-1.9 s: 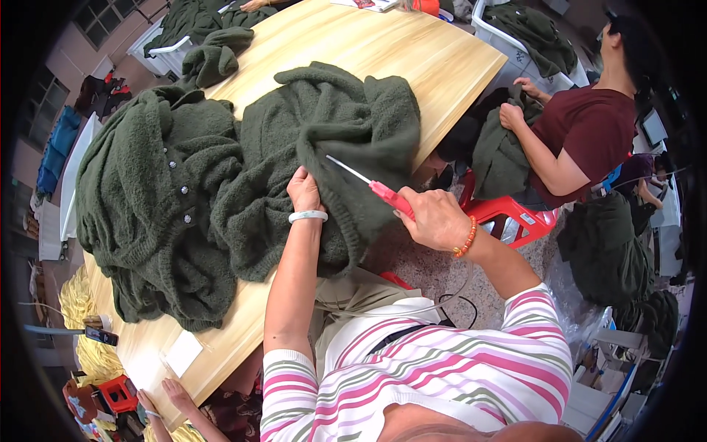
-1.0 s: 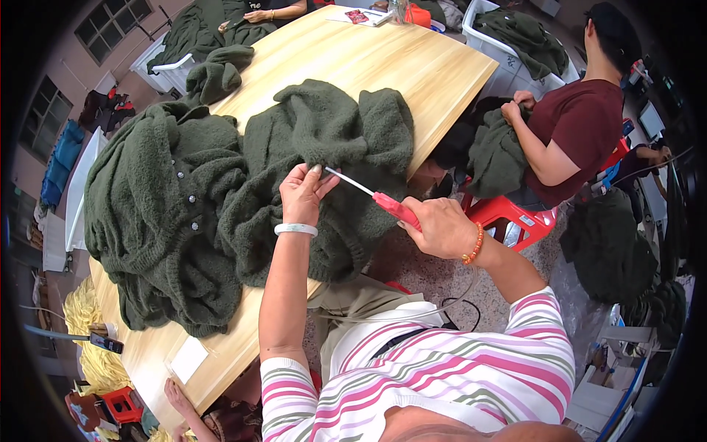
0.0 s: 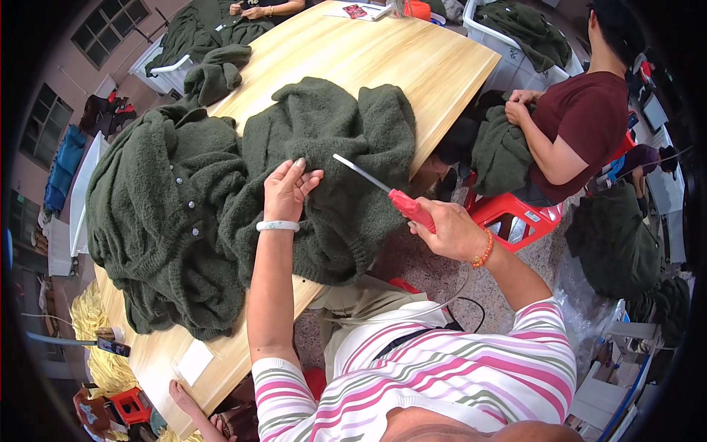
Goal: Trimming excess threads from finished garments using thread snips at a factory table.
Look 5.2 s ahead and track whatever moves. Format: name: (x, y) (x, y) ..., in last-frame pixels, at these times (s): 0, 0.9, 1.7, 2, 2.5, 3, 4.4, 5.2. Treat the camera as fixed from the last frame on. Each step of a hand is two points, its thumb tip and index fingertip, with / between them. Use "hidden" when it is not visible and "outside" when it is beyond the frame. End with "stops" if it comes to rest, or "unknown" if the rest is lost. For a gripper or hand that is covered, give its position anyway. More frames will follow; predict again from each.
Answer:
red air blow gun: (410, 208) (409, 208) (408, 238) (403, 235) (404, 247) (406, 249) (378, 246) (399, 243)
left hand: (302, 161)/(304, 163) (311, 185)/(313, 190) (311, 208)/(312, 208) (309, 209)/(312, 212) (294, 221)/(302, 223) (290, 236)/(295, 237) (284, 234)/(291, 225) (320, 215)/(312, 210)
right hand: (415, 225)/(416, 213) (413, 228)/(419, 218) (418, 249)/(418, 236) (416, 249)/(416, 237) (419, 256)/(419, 244) (421, 258)/(420, 248) (390, 255)/(388, 245) (411, 258)/(416, 247)

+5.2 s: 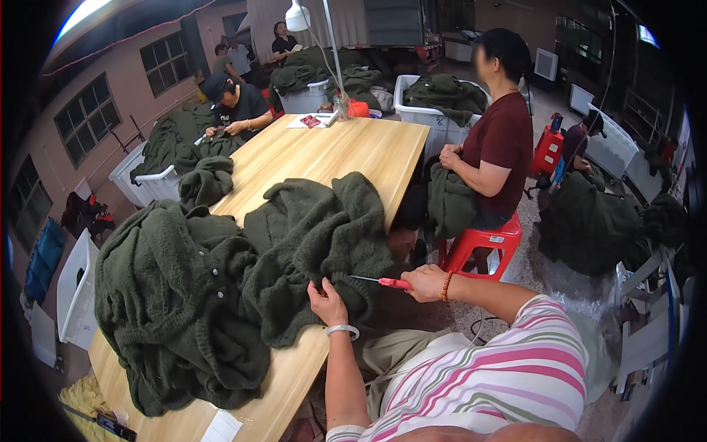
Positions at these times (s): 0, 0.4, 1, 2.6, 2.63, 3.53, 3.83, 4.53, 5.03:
red air blow gun: (394, 284) (390, 286) (383, 288) (438, 307) (438, 307) (437, 310) (441, 310) (443, 305) (435, 307)
dark green knit cardigan: (315, 249) (313, 248) (317, 251) (318, 245) (318, 244) (315, 246) (323, 216) (352, 153) (352, 153)
dark green knit cardigan: (164, 278) (164, 278) (164, 278) (164, 278) (164, 278) (164, 278) (164, 278) (164, 278) (184, 265)
left hand: (325, 279)/(316, 279) (331, 279)/(318, 278) (333, 280)/(317, 275) (333, 287)/(304, 280) (333, 287)/(303, 280) (319, 281)/(284, 272) (306, 213)/(302, 215) (287, 226)/(277, 205) (191, 239)/(189, 237)
right hand: (408, 292)/(409, 284) (406, 293)/(406, 287) (395, 298)/(399, 291) (427, 319)/(426, 315) (426, 320)/(425, 315) (427, 322)/(423, 316) (428, 321)/(425, 316) (430, 316)/(428, 312) (425, 318)/(422, 314)

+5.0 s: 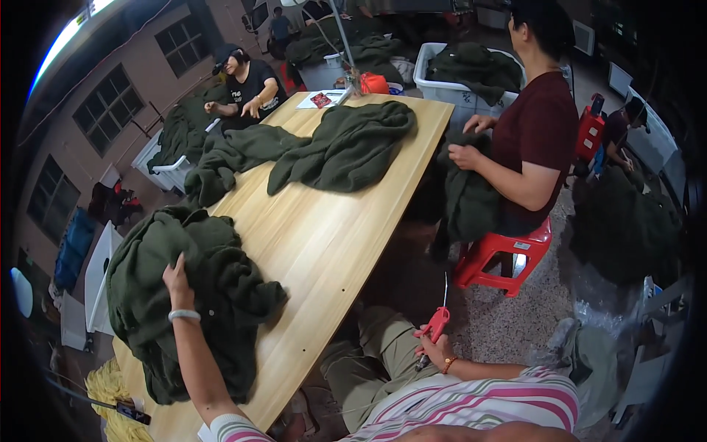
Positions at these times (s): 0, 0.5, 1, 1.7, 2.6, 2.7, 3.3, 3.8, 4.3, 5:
red air blow gun: (436, 323) (437, 318) (443, 321) (443, 316) (434, 309) (429, 309) (434, 315) (440, 306) (434, 305) (439, 286)
dark green knit cardigan: (177, 276) (202, 252) (224, 250) (221, 271) (232, 252) (221, 254) (235, 242) (278, 243) (289, 229) (286, 240)
left hand: (180, 252)/(180, 248) (274, 207)/(276, 204) (333, 206)/(339, 210) (139, 328)/(144, 334) (93, 298)/(98, 297) (63, 276)/(64, 275) (346, 299)/(352, 288) (298, 294)/(280, 247) (255, 97)/(257, 87) (250, 277)/(243, 260)
right hand: (422, 334)/(421, 328) (421, 332)/(419, 325) (425, 333)/(426, 326) (426, 329)/(425, 322) (418, 322)/(421, 316) (413, 322)/(416, 316) (418, 328)/(418, 322) (426, 319)/(422, 313) (419, 318)/(416, 309) (428, 302)/(423, 293)

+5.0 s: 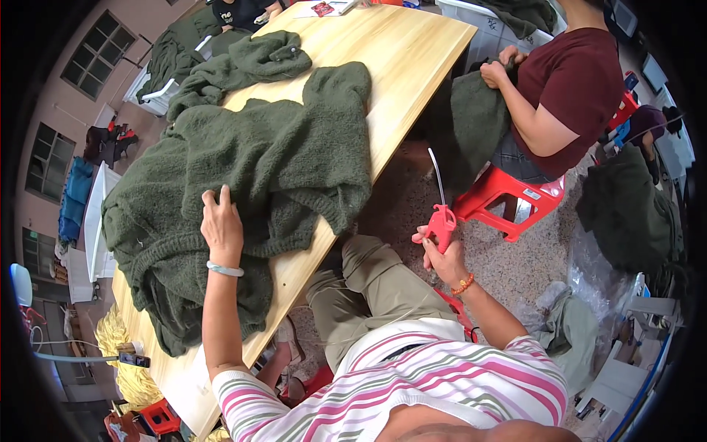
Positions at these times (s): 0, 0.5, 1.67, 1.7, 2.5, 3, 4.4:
red air blow gun: (442, 225) (440, 224) (439, 204) (436, 203) (392, 192) (390, 189) (403, 204)
dark green knit cardigan: (276, 160) (290, 125) (277, 119) (277, 119) (287, 115) (284, 111) (288, 123)
left hand: (235, 205)/(227, 186) outside (333, 135)/(333, 136) (329, 131)/(331, 133) (339, 139)/(341, 142) (338, 141)/(337, 139) (348, 155)/(350, 159)
right hand: (427, 241)/(423, 230) (424, 238)/(419, 229) (441, 221)/(437, 208) (437, 220)/(433, 208) (396, 206)/(400, 197) (394, 203)/(398, 192) (407, 223)/(411, 211)

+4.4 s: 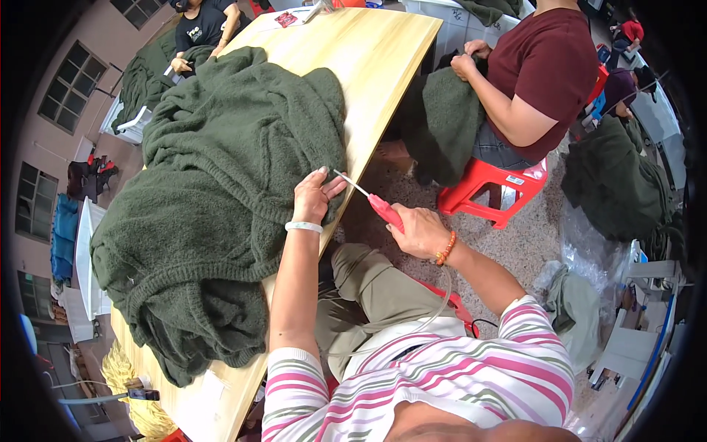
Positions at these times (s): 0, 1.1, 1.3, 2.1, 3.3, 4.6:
red air blow gun: (384, 210) (408, 222) (399, 234) (416, 224) (393, 228) (415, 216)
left hand: (323, 167)/(326, 171) (331, 197)/(326, 191) (323, 194)/(322, 190) (309, 210)/(308, 205) (319, 175)/(304, 164) (174, 105)/(178, 99)
right hand: (390, 228)/(394, 215) (411, 238)/(412, 229) (408, 250)/(409, 238) (418, 243)/(421, 232) (403, 243)/(406, 231) (417, 230)/(416, 222)

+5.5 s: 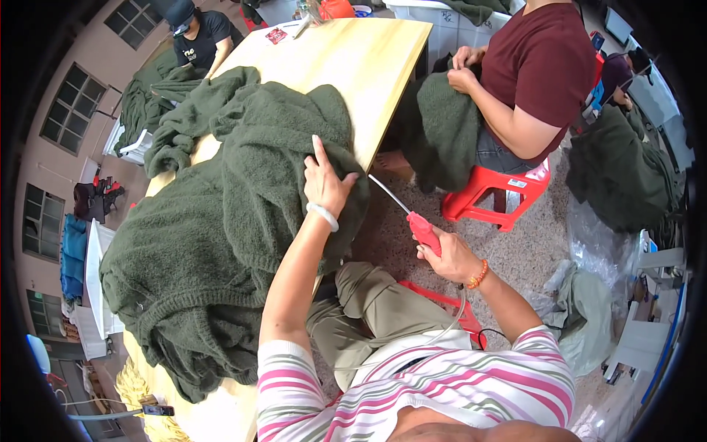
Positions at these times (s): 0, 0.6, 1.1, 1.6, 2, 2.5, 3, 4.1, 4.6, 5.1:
red air blow gun: (423, 231) (401, 235) (411, 236) (398, 243) (390, 247) (391, 241) (389, 244) (407, 266) (401, 268) (417, 268)
dark green knit cardigan: (289, 166) (274, 172) (274, 167) (275, 173) (277, 174) (276, 175) (276, 176) (276, 180) (276, 186) (271, 189)
left hand: (350, 169)/(320, 141) (289, 206)/(291, 190) (323, 194)/(320, 180) (329, 200)/(335, 195) (332, 200)/(333, 198) (336, 198)/(333, 195) (337, 197)/(324, 205) (341, 229)/(330, 227) (334, 236)/(331, 231) (324, 248)/(311, 236)
right hand: (423, 247)/(421, 235) (407, 248)/(404, 237) (415, 251)/(412, 239) (403, 257)/(408, 246) (399, 258)/(405, 247) (397, 254)/(404, 246) (396, 260)/(400, 250) (414, 279)/(417, 267) (408, 282)/(414, 271) (421, 283)/(423, 272)

